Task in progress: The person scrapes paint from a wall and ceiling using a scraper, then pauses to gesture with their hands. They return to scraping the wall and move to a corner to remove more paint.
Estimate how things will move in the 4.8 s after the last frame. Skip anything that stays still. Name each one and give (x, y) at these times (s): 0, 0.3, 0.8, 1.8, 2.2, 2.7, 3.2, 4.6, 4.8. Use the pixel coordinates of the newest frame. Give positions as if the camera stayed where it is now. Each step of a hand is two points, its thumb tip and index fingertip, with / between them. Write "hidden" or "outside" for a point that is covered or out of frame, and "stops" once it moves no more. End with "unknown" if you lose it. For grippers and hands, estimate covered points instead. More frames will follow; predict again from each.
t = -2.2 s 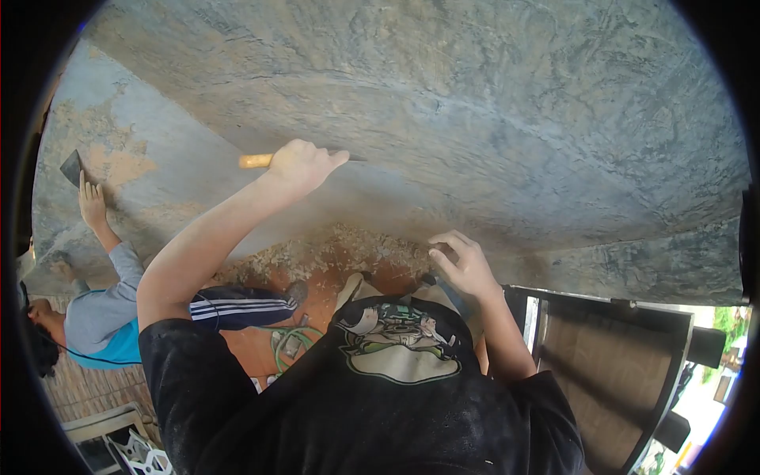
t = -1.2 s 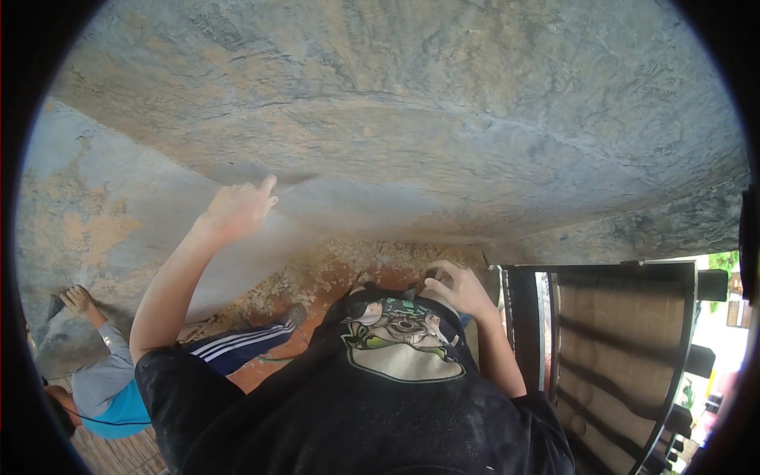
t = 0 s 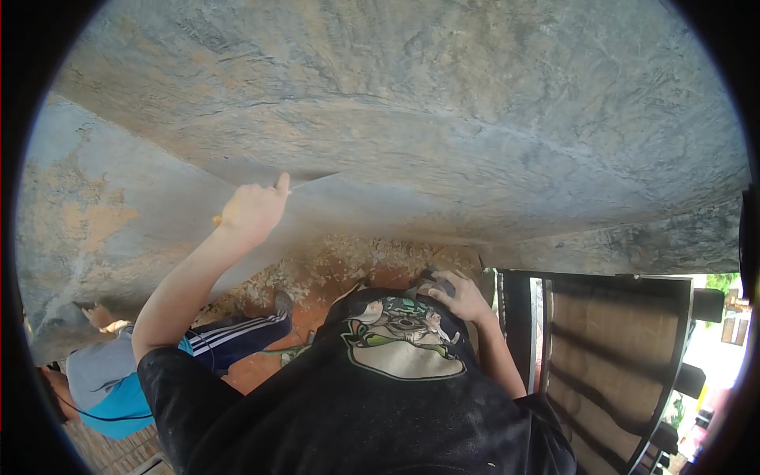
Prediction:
metal scraper with yellow wooden handle: (283, 192) (371, 212) (362, 222) (437, 240) (431, 247) (436, 248) (439, 240) (457, 231) (443, 225)
left hand: (280, 198)/(274, 182) (368, 216)/(362, 202) (358, 225)/(350, 219) (379, 238)/(435, 221) (348, 249)/(428, 233) unknown
right hand: (431, 294)/(437, 277) (429, 265)/(452, 260) (443, 250)/(466, 280) (367, 291)/(392, 210) (359, 314)/(368, 227) (359, 313)/(372, 229) (359, 296)/(381, 217) (480, 261)/(475, 247) (472, 247)/(469, 255)

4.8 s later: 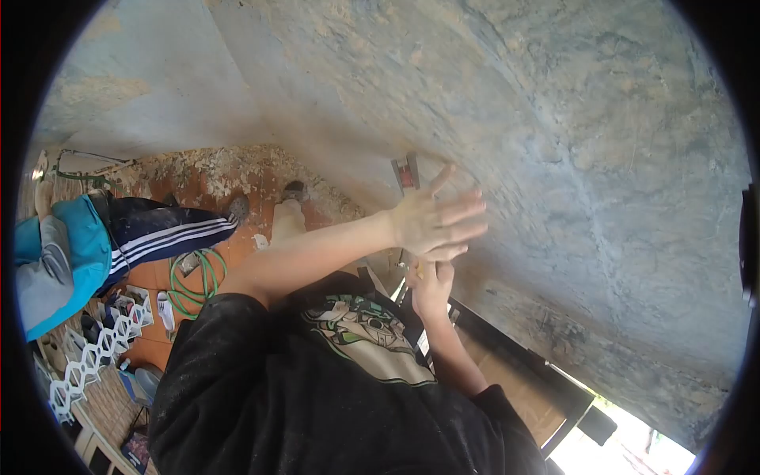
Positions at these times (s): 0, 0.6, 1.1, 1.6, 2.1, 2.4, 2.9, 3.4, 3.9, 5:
metal scraper with yellow wooden handle: (414, 214) (422, 224) (427, 223) (429, 225) (412, 220) (420, 221) (435, 215) (442, 214) (430, 216) (419, 224)
left hand: (462, 246)/(483, 228) (457, 254)/(480, 244) (457, 249)/(479, 247) (459, 249)/(477, 241) (445, 246)/(461, 247) (448, 245)/(446, 231) (451, 230)/(438, 215) (452, 228)/(440, 213) (450, 231)/(435, 213) (448, 233)/(435, 217)
right hand: (427, 252)/(419, 258) (428, 262)/(419, 265) (416, 263)/(416, 256) (426, 257)/(425, 249) (403, 253)/(397, 254) (421, 256)/(417, 262) (427, 246)/(425, 245) (436, 243)/(435, 236) (433, 243)/(430, 238) (419, 244)/(414, 242)

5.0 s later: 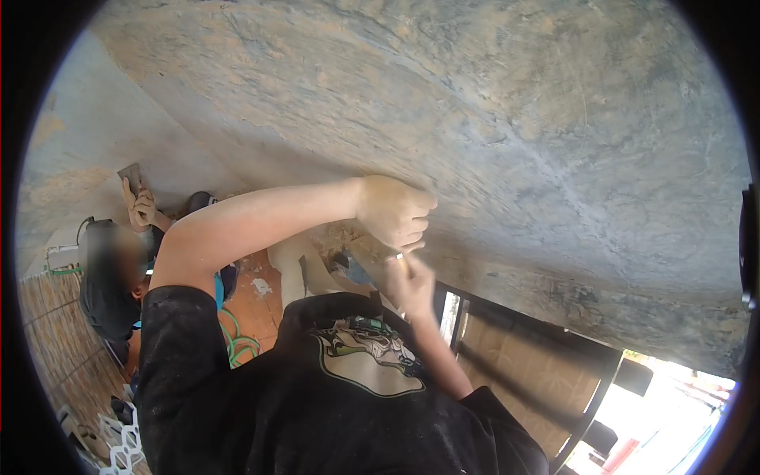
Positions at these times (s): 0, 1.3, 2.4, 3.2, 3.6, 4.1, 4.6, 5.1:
metal scraper with yellow wooden handle: (394, 234) (381, 315) (369, 427) (383, 418) (365, 406) (372, 428) (388, 396) (365, 350)
black metal gate with brown panel: (534, 375) (534, 375) (534, 375) (513, 428) (525, 421) (498, 339) stops
left hand: (424, 235)/(407, 223) (371, 317)/(370, 279) (380, 410)/(372, 378) (377, 401)/(383, 388) (355, 387)/(359, 374) (378, 400)/(370, 396) (412, 370)/(401, 360) (347, 326)/(369, 297)
right hand: (401, 254)/(396, 252) (383, 333)/(382, 326) (367, 446)/(375, 432) (510, 449)/(507, 431) (502, 441)/(502, 428) (376, 446)/(373, 427) (394, 406)/(390, 392) (353, 374)/(355, 374)

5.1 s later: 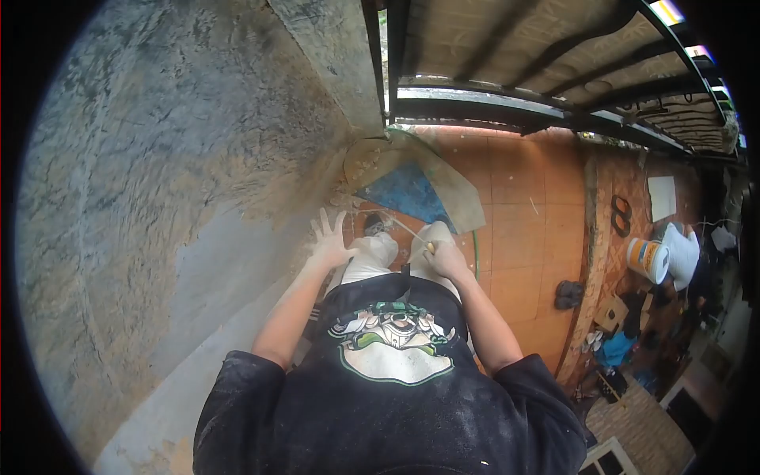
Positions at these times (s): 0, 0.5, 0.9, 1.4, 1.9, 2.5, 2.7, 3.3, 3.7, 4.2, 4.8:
metal scraper with yellow wooden handle: (404, 229) (439, 250) (450, 260) (380, 151) (371, 168) (350, 149) (350, 155) (348, 157) (348, 172) (339, 188) (328, 191)
left hand: (359, 247)/(339, 214) (360, 267)/(349, 274) (367, 317)/(368, 318) (376, 176)/(373, 171) (380, 191)/(380, 183) (379, 189)/(377, 184) (374, 187)/(372, 181) (373, 187)/(371, 178) (337, 171)/(342, 174) (334, 172)/(331, 174) (329, 178)/(328, 183)
right hand: (424, 253)/(431, 248) (444, 266)/(453, 269) (468, 278)/(473, 279) (391, 155)/(390, 154) (376, 165)/(373, 163) (355, 149)/(354, 147) (355, 152)/(354, 149) (351, 155)/(351, 154) (357, 172)/(355, 173) (341, 191)/(337, 199) (328, 198)/(326, 204)

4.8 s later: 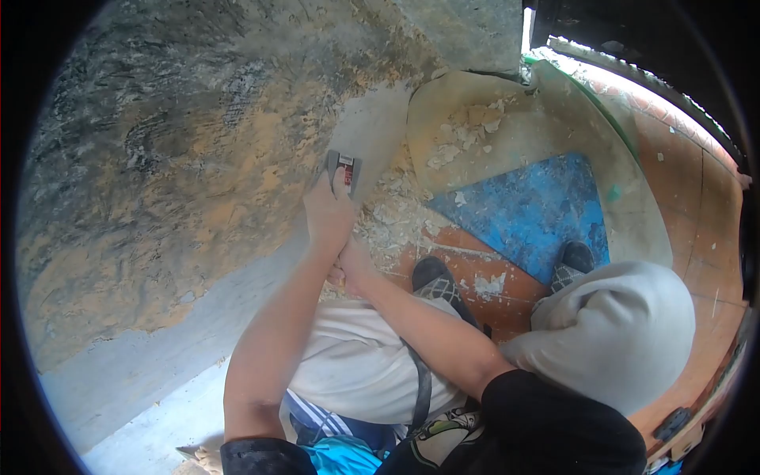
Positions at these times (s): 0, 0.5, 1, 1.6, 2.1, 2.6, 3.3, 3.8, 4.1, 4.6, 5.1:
metal scraper with yellow wooden handle: (338, 207) (333, 200) (337, 199) (339, 200) (339, 204) (341, 203) (347, 185) (318, 223) (322, 204) (330, 209) (333, 210)
left hand: (339, 171)/(343, 183) (333, 169)/(334, 178) (337, 166)/(333, 177) (336, 165)/(336, 183) (344, 176)/(333, 189) (349, 185)/(340, 183) (358, 157)/(352, 161) (330, 206)/(325, 201) (330, 177)/(322, 181) (333, 172)/(332, 183) (336, 173)/(331, 186)
right hand: (337, 225)/(328, 242) (326, 227)/(316, 237) (327, 223)/(319, 234) (325, 235)/(325, 248) (321, 232)/(315, 254) (344, 210)/(324, 232) (351, 204)/(335, 213) (318, 238)/(307, 249) (313, 223)/(303, 231) (326, 218)/(312, 223) (331, 220)/(318, 231)

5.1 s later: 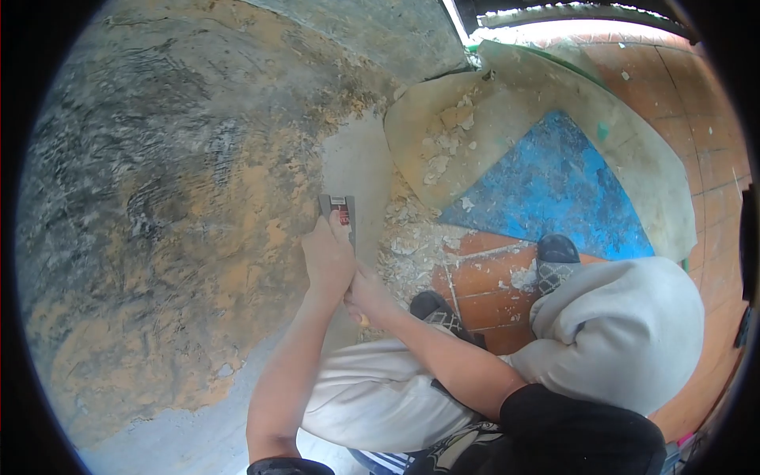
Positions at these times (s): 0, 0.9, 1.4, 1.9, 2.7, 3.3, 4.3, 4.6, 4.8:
metal scraper with yellow wooden handle: (347, 251) (343, 249) (349, 235) (341, 243) (355, 197) (353, 176) (359, 167) (347, 232) (354, 231)
left hand: (337, 213)/(337, 229) (336, 212)/(335, 224) (348, 219)/(342, 220) (342, 223)/(337, 218) (355, 176)/(351, 182) (352, 152)/(349, 163) (361, 151)/(354, 158) (353, 227)/(345, 215) (361, 228)/(351, 217)
right hand: (348, 262)/(339, 277) (354, 275)/(341, 304) (364, 263)/(349, 279) (353, 269)/(341, 298) (360, 231)/(350, 255) (368, 205)/(358, 216) (362, 211)/(361, 235) (354, 258)/(339, 278) (361, 261)/(353, 281)

